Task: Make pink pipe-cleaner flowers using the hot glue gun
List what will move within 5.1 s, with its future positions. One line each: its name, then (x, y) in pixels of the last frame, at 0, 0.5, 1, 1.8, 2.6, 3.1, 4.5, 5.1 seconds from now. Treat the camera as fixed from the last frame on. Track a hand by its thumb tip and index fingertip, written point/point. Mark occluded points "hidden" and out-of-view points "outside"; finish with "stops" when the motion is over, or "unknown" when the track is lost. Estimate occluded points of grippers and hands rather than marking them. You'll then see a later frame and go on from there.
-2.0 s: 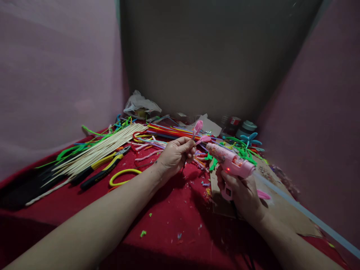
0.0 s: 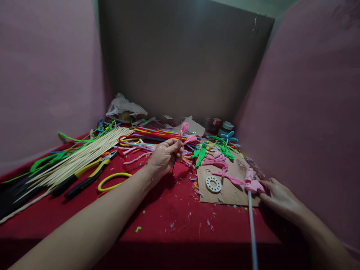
pink pipe-cleaner flower on wire stem: (184, 130) (188, 132) (191, 135) (194, 138) (194, 139) (195, 143) (193, 138) (189, 135)
pink pipe-cleaner petal: (191, 140) (196, 141) (202, 143) (202, 140) (201, 138) (202, 142) (200, 136) (196, 134)
pink pipe-cleaner petal: (236, 181) (236, 181) (236, 181) (236, 181) hidden hidden hidden (228, 175)
left hand: (184, 142)/(181, 146) (188, 145)/(185, 150) (191, 147)/(190, 152) (193, 150)/(189, 157) (195, 152)/(188, 158) (196, 157)/(193, 159) (194, 148)/(191, 154) (191, 146)/(187, 152)
right hand: (261, 192)/(259, 192) (199, 155)/(196, 153) (193, 149)/(194, 151) (193, 150)/(191, 150) (194, 153)/(194, 152) (195, 157)/(195, 155) (200, 151)/(197, 144) (230, 172)/(231, 175)

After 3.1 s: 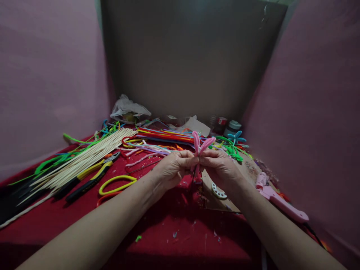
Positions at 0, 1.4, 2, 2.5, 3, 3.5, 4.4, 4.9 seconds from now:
pink hot glue gun: (269, 193) (269, 193) (269, 193) (269, 193) (269, 193) (269, 193) (278, 174) (216, 157)
pink pipe-cleaner flower on wire stem: (199, 145) (197, 139) (193, 136) (193, 137) (207, 148) (205, 146) (195, 139) (178, 128)
pink pipe-cleaner petal: (207, 143) (205, 137) (199, 134) (200, 135) hidden hidden hidden hidden
pink pipe-cleaner petal: hidden hidden (236, 178) (238, 162) (216, 157) (216, 154) (206, 143) (188, 134)
left hand: (201, 160)/(197, 162) (198, 150)/(194, 157) (195, 148)/(190, 154) (195, 149)/(191, 154) (206, 163)/(206, 169) (204, 160)/(201, 167) (195, 151)/(192, 157) (181, 139)/(179, 143)
right hand: (199, 160)/(199, 157) (205, 153)/(201, 146) (238, 175)/(239, 179) (235, 164)/(234, 168) (218, 161)/(215, 164) (255, 175)/(247, 161) (262, 182)/(251, 168) (211, 163)/(206, 158)

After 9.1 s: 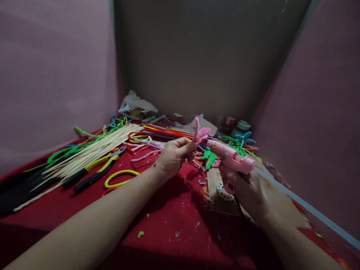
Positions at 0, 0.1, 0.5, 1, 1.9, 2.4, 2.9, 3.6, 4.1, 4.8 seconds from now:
pink hot glue gun: (232, 159) (232, 159) (232, 159) (240, 156) (267, 180) (297, 208) stops
pink pipe-cleaner flower on wire stem: (198, 132) (198, 132) (198, 132) (196, 131) (203, 133) (206, 136) (210, 138) (209, 140) (212, 141) (212, 141)
pink pipe-cleaner petal: (203, 137) (203, 137) (203, 137) (201, 135) (214, 139) (224, 138) (221, 141) (219, 140) (222, 142) (223, 144)
left hand: (199, 143)/(195, 151) (199, 143)/(195, 151) (198, 143)/(195, 152) (196, 141)/(193, 150) (203, 147)/(199, 154) (207, 149)/(204, 157) (206, 152)/(204, 159) (206, 154)/(201, 161) (209, 157)/(202, 162) (213, 160)/(219, 163)
right hand: (223, 167)/(218, 162) (223, 168)/(219, 164) (223, 168)/(226, 173) (230, 164)/(225, 151) (242, 174)/(232, 172) (218, 144)/(218, 146) (210, 151)/(204, 152) (207, 153)/(205, 153) (208, 156)/(207, 154) (208, 159)/(207, 159)

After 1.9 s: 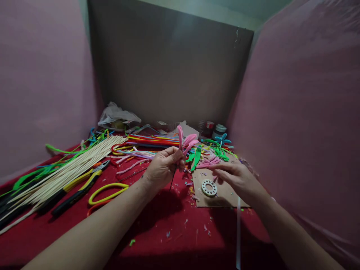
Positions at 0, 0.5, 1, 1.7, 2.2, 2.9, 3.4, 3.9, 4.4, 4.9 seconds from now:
pink hot glue gun: (230, 171) (244, 185) stops
pink pipe-cleaner flower on wire stem: (183, 140) (186, 142) (189, 143) (189, 145) (191, 146) (191, 146) (193, 147) (182, 137) (182, 139) (185, 144)
pink pipe-cleaner petal: (192, 144) (201, 143) (198, 145) (196, 144) (199, 146) (199, 148) (201, 147) (190, 137) (189, 138) hidden
pink pipe-cleaner petal: hidden hidden hidden hidden hidden hidden hidden (215, 162) (228, 153) (214, 159)
left hand: (184, 152)/(182, 159) (187, 153)/(186, 160) (187, 156)/(186, 162) (188, 157)/(184, 164) (189, 160)/(184, 165) (192, 161)/(198, 163) (192, 159)/(194, 166) (184, 150)/(184, 158) (183, 150)/(184, 158) (188, 154)/(188, 162)
right hand: (218, 170)/(211, 171) (196, 147)/(196, 149) (190, 155)/(186, 156) (188, 156)/(187, 157) (188, 159)/(188, 157) (188, 161)/(188, 161) (190, 160)/(188, 157) (220, 166)/(216, 168) (233, 157)/(230, 157) (209, 167)/(210, 166)

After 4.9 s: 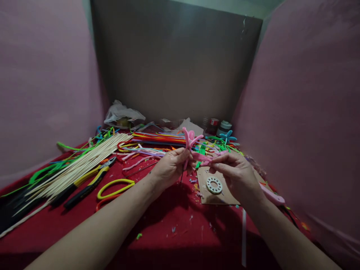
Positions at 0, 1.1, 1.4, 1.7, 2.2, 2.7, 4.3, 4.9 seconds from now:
pink hot glue gun: (264, 188) (264, 188) (264, 188) (251, 181) (258, 157) (210, 147) hidden (199, 157)
pink pipe-cleaner flower on wire stem: (190, 140) (194, 142) (195, 142) (195, 142) (186, 135) (172, 131) stops
pink pipe-cleaner petal: (219, 156) (215, 154) (208, 151) (210, 152) (201, 142) (185, 136) (185, 140) (185, 139)
left hand: (192, 151)/(192, 159) (196, 154)/(197, 162) (195, 154)/(195, 164) (195, 154)/(195, 163) (187, 148)/(188, 155) (175, 142)/(176, 146) (177, 143)/(178, 147) (177, 143)/(177, 147)
right hand: (214, 164)/(215, 163) (203, 157)/(208, 158) (211, 168)/(209, 162) (259, 185)/(255, 170) (249, 166)/(246, 160) (206, 158)/(202, 159) unknown

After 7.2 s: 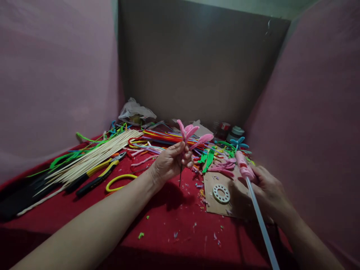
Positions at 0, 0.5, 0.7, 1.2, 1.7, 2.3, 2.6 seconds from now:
pink hot glue gun: (244, 167) (256, 190) (265, 196) stops
pink pipe-cleaner flower on wire stem: (187, 132) (191, 135) (194, 135) (195, 138) (199, 140) (202, 144) (203, 146)
pink pipe-cleaner petal: (205, 139) (210, 143) (213, 145) stops
left hand: (186, 144)/(187, 150) (190, 147)/(191, 154) (193, 148)/(193, 156) (194, 150)/(196, 158) (201, 151)/(200, 162) (202, 154)/(200, 169) (202, 158)/(201, 167)
right hand: (245, 177)/(243, 175) (266, 196)/(257, 182) (247, 180)/(239, 176) (202, 156)/(201, 154) (202, 155)/(201, 156) (201, 157)/(202, 158) (201, 159)/(201, 157)

